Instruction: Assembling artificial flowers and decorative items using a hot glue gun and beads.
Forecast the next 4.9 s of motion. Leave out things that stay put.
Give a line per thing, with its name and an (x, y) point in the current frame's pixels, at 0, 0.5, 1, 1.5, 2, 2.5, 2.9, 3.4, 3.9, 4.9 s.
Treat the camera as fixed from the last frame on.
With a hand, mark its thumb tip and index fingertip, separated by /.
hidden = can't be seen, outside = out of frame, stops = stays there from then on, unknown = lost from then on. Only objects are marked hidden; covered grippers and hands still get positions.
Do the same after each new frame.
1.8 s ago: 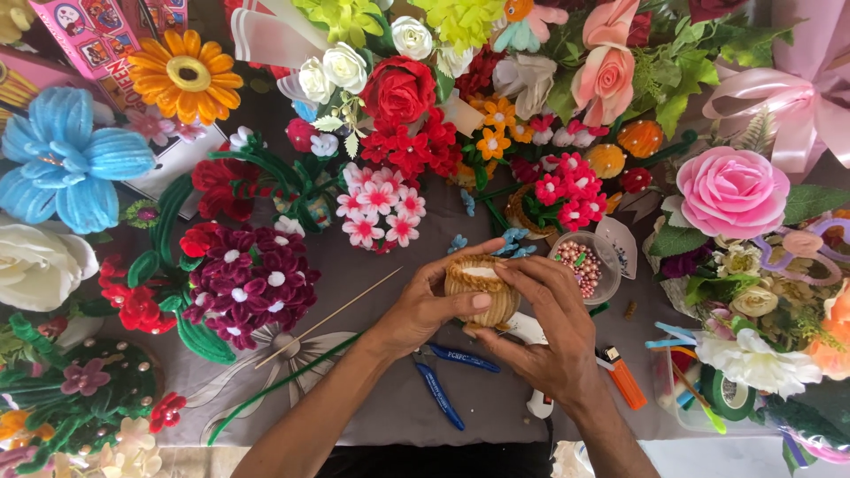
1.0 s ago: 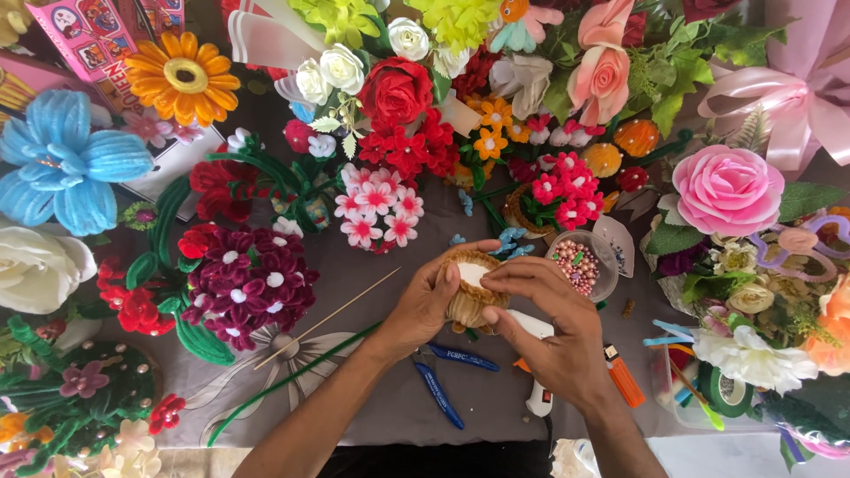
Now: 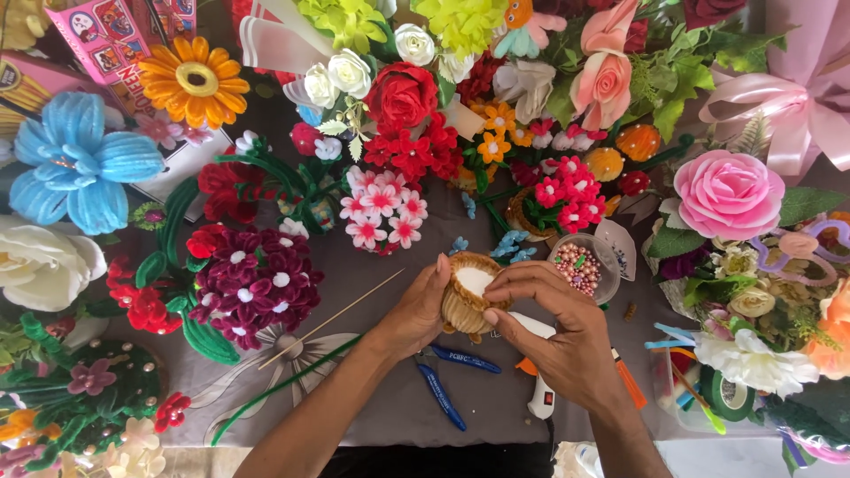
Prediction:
small tan pipe-cleaner pot with white foam center: (471, 292) (472, 294) (480, 322) (480, 326) (473, 287) (468, 274) (460, 269) (462, 269) (472, 276) (469, 272)
white hot glue gun with orange trigger: (537, 335) (537, 335) (537, 335) (537, 335) (537, 335) (543, 344) (550, 346) (560, 370) (586, 348) (588, 340)
left hand: (445, 260)/(494, 281) (444, 261)/(494, 266) (465, 273)/(504, 291) (466, 266)/(500, 303) (445, 248)/(494, 241) (463, 266)/(485, 244) (456, 263)/(477, 238) (455, 266)/(477, 242) (454, 254)/(485, 246) (447, 246)/(484, 244)
right hand: (488, 313)/(486, 300) (487, 319)/(485, 310) (488, 299)/(475, 277) (489, 285)/(479, 280) (535, 291)/(545, 290) (529, 370)/(558, 386) (543, 370)/(553, 386) (559, 393)/(562, 388) (574, 364)/(542, 364) (580, 355)/(561, 337)

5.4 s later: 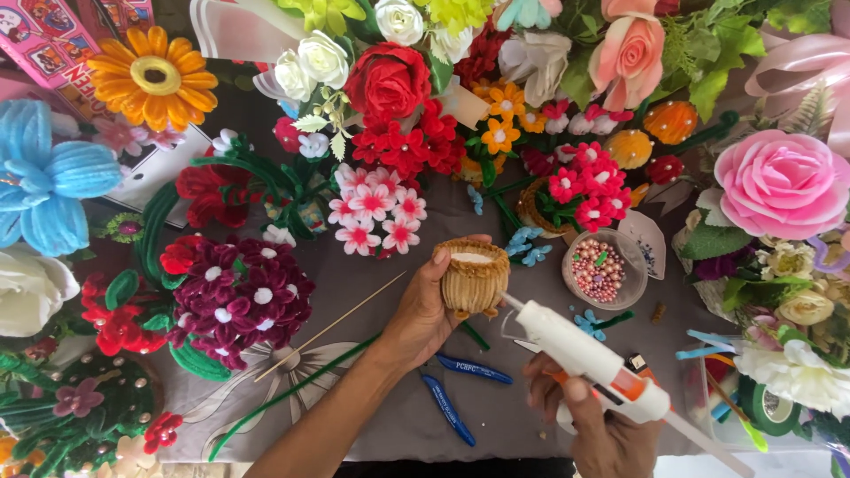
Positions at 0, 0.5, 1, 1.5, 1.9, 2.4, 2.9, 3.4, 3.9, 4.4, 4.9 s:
small tan pipe-cleaner pot with white foam center: (473, 276) (472, 273) (470, 273) (473, 273) (473, 273) (473, 273) (473, 273) (473, 273) (472, 274) (513, 289) (537, 280)
white hot glue gun with orange trigger: (588, 361) (556, 361) (570, 356) (555, 358) (554, 358) (558, 359) (562, 357) (562, 356) (575, 358) (630, 392) (632, 400)
left hand: (449, 250)/(487, 242) (445, 247)/(483, 238) (442, 246)/(484, 238) (447, 245)/(484, 239) (448, 246)/(484, 239) (446, 244)/(483, 239) (448, 246)/(485, 239) (450, 248)/(485, 240) (461, 268)/(486, 239) (529, 315)/(518, 265) (548, 332)/(551, 273)
right hand: (573, 375)/(547, 360) (539, 373)/(528, 363) (556, 368)/(546, 362) (536, 369)/(531, 383) (538, 369)/(535, 380) (539, 373)/(536, 379) (547, 368)/(538, 368) (543, 367)/(539, 380) (561, 367)/(549, 376) (639, 403)/(588, 414) (641, 405)/(594, 414)

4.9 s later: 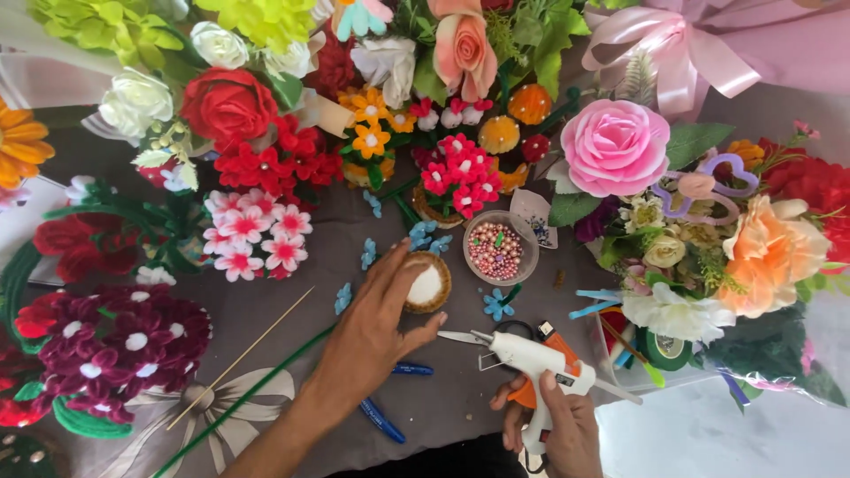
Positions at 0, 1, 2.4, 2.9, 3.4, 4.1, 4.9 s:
white hot glue gun with orange trigger: (538, 365) (492, 377) (490, 377) (491, 377) (492, 377) (508, 370) (506, 374)
small brown pipe-cleaner piece: hidden hidden hidden hidden hidden (401, 342) (372, 323)
left hand: (441, 320)/(431, 264) (526, 221)/(542, 228) (565, 216)/(548, 217) (536, 221)/(553, 214) (533, 223)/(518, 250) (390, 354)/(392, 357) (523, 262)/(538, 272)
right hand: (546, 368)/(510, 386) (479, 383)/(463, 426) (478, 385)/(461, 425) (480, 388)/(463, 424) (480, 386)/(464, 430) (498, 378)/(484, 401) (493, 380)/(472, 419)

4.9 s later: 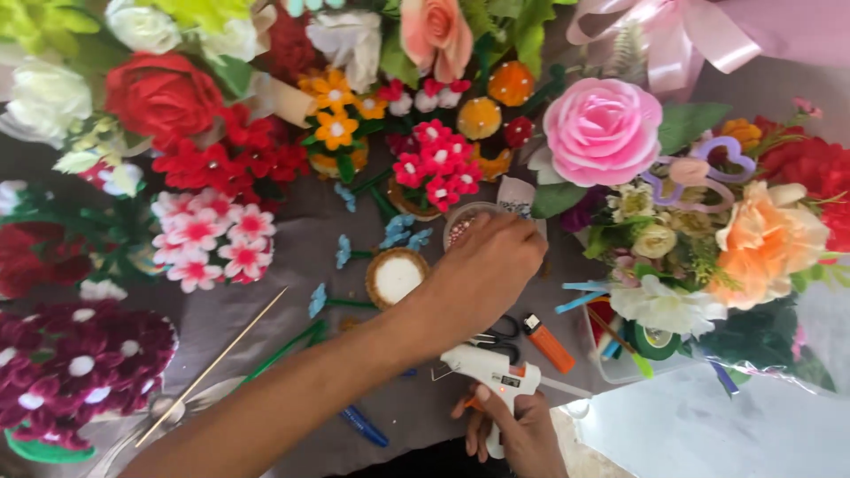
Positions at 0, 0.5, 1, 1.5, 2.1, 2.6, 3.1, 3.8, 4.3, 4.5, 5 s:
left hand: (505, 258)/(521, 269) (546, 204)/(553, 173) (549, 204)/(547, 177) (557, 200)/(551, 193) (558, 196)/(558, 198) (557, 201)/(540, 193) (532, 226)/(542, 220) (546, 237)/(537, 207) (552, 233)/(526, 204) (552, 227)/(524, 202) (544, 226)/(517, 214)

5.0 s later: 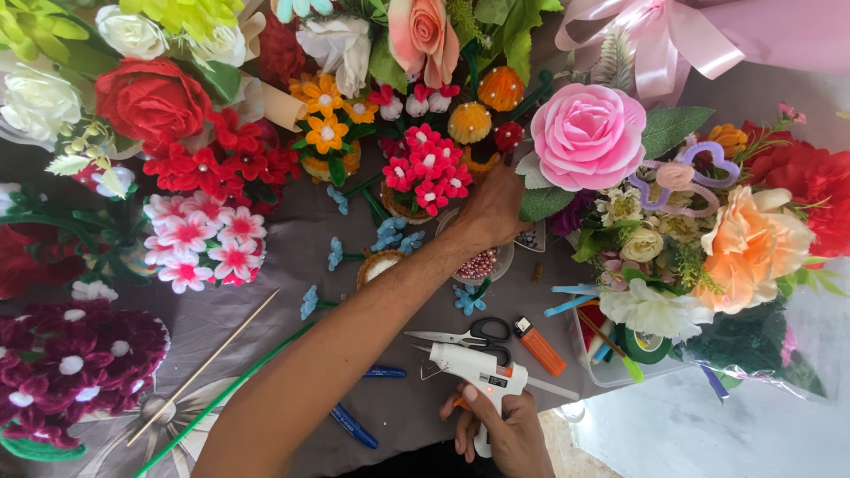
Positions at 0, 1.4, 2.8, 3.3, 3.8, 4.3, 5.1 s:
white hot glue gun with orange trigger: (478, 370) (477, 373) (492, 369) (500, 373) (475, 350) (428, 359) (431, 352)
left hand: (539, 231)/(511, 218) (531, 234)/(523, 228) (389, 408)/(427, 343) (394, 412)/(433, 345) (384, 345)/(405, 307) (379, 352)/(393, 309) (367, 347)/(388, 337)
right hand: (463, 378)/(444, 420) (463, 377)/(443, 424) (442, 383)/(437, 360) (447, 388)/(448, 347) (410, 357)/(443, 307) (388, 348)/(389, 327) (382, 348)/(385, 322)

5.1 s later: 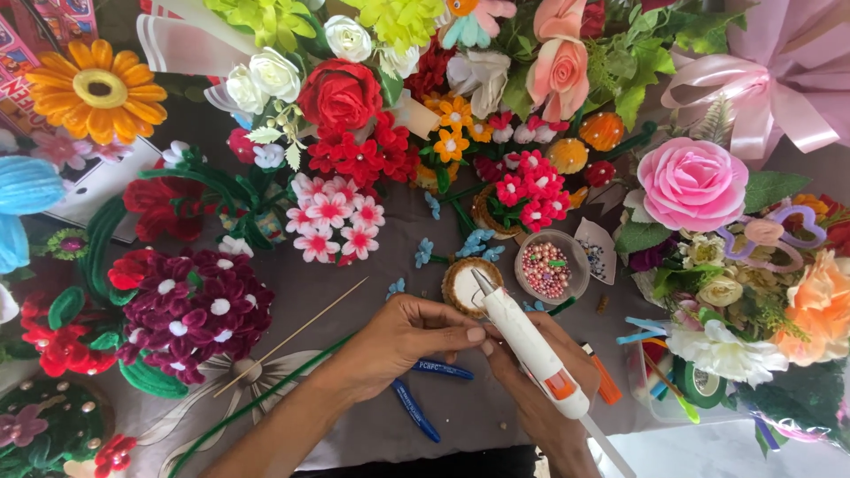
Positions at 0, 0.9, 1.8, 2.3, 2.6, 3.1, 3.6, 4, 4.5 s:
white hot glue gun with orange trigger: (535, 351) (555, 339) (530, 343) stops
left hand: (479, 336)/(492, 331) (441, 288)/(455, 290) (429, 284)/(440, 276) stops
right hand: (487, 340)/(494, 317) (548, 349)/(510, 333) (513, 346)/(508, 352) (507, 346)/(517, 362) (508, 346)/(512, 359) (512, 349)/(519, 359) (518, 353)/(525, 356) (516, 354)/(529, 357) (514, 353)/(522, 360)

